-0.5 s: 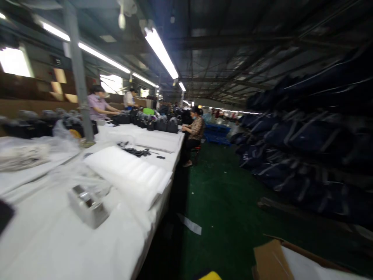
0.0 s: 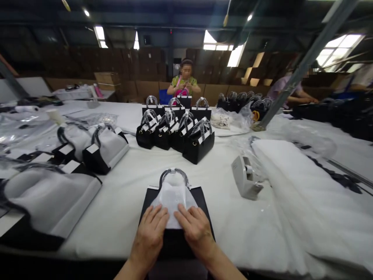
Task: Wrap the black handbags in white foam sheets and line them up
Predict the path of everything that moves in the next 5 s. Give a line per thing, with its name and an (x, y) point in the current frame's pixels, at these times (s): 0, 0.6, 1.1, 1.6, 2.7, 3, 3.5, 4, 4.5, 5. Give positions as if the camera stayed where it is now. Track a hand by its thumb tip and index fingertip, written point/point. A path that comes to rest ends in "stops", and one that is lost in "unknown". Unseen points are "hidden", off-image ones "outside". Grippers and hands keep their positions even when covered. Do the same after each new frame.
black handbag: (176, 218) (174, 214) (174, 213) (173, 209) (171, 195) (171, 194) (170, 196) (172, 201) stops
white foam sheet: (175, 204) (173, 199) (174, 199) (172, 198) (173, 225) (174, 241) (172, 223) (173, 206) stops
left hand: (160, 223)/(171, 215) (163, 219)/(169, 215) (163, 218)/(168, 215) (181, 243)/(175, 209) (175, 216)/(174, 195) (175, 217)/(173, 197) (174, 217)/(175, 203) (163, 207)/(170, 207) (163, 206)/(161, 206) (163, 204)/(164, 204)
right hand: (183, 215)/(176, 213) (182, 211)/(176, 215) (175, 257)/(175, 212) (173, 236)/(175, 209) (180, 221)/(179, 203) (207, 278)/(193, 265) (186, 228)/(185, 225) (188, 197)/(187, 200) (188, 192)/(189, 199) (185, 197)/(187, 199)

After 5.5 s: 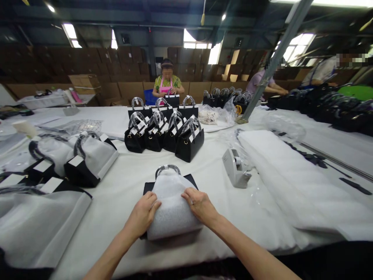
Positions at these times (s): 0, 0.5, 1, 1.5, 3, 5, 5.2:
left hand: (159, 201)/(158, 206) (162, 200)/(158, 206) (161, 199)/(155, 204) (161, 199)/(154, 201) (185, 237)/(179, 204) (175, 227)/(183, 205) (174, 226)/(183, 206)
right hand: (183, 194)/(184, 199) (184, 191)/(187, 195) (184, 190)/(188, 196) (183, 189)/(188, 191) (191, 197)/(196, 184) (249, 166)/(251, 170) (254, 175)/(254, 178)

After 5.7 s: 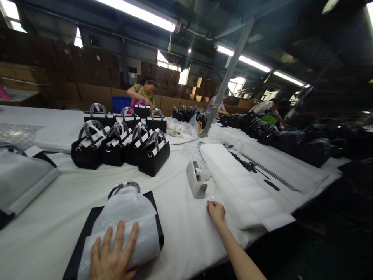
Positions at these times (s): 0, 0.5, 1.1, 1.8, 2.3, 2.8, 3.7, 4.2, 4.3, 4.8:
black handbag: (118, 232) (117, 232) (117, 232) (118, 229) (119, 228) (122, 225) (121, 232) stops
piece of clear tape: (210, 199) (165, 225) (138, 213) (141, 209) hidden hidden hidden hidden hidden hidden
left hand: (124, 257)/(136, 227) (135, 263)/(135, 221) (133, 264)/(134, 221) (136, 262)/(139, 221) (136, 260)/(130, 224) (104, 256)/(113, 229) (96, 271)/(108, 241) stops
right hand: (208, 200)/(207, 206) (165, 222)/(166, 227) (142, 213)/(140, 211) (142, 206)/(143, 192) (128, 200)/(131, 203) (127, 200)/(130, 203) (201, 176)/(202, 179) (203, 174)/(205, 178) (205, 177)/(206, 181) (204, 192)/(203, 199)

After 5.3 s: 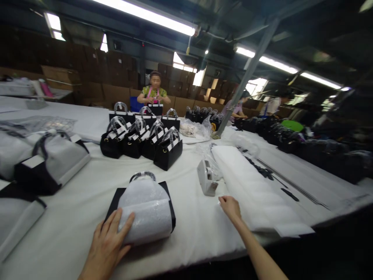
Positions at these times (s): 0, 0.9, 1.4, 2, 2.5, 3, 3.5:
black handbag: (142, 210) (144, 207) (143, 207) (146, 204) (149, 208) (144, 210) (133, 201)
white foam sheet: (146, 212) (147, 210) (146, 210) (148, 207) (151, 211) (144, 212) (135, 202)
piece of clear tape: (219, 202) (128, 203) (128, 205) (130, 196) hidden hidden hidden
left hand: (123, 235)/(135, 213) (124, 239)/(127, 214) (128, 238)/(130, 209) (134, 238)/(131, 209) (147, 229)/(134, 196) (120, 198)/(115, 191) (107, 218)/(110, 206)
right hand: (221, 197)/(220, 202) (133, 198)/(131, 201) (130, 203)/(131, 200) (129, 195)/(135, 184) (134, 182)/(138, 182) (172, 190)/(172, 193) (160, 204)/(158, 200)

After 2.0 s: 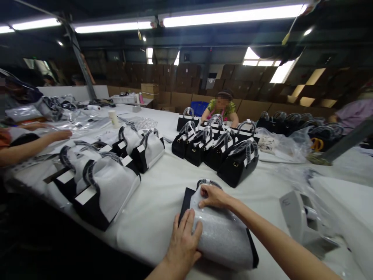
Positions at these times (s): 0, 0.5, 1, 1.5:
black handbag: (217, 226) (222, 233) (216, 232) (206, 216)
white foam sheet: (219, 230) (224, 237) (217, 234) (208, 218)
left hand: (202, 255)/(202, 223) (223, 259)/(207, 211) (195, 207)/(187, 196) (186, 223)/(185, 210)
right hand: (199, 205)/(204, 196) (205, 194)/(207, 195) (255, 226)/(250, 228) (240, 237)/(232, 228)

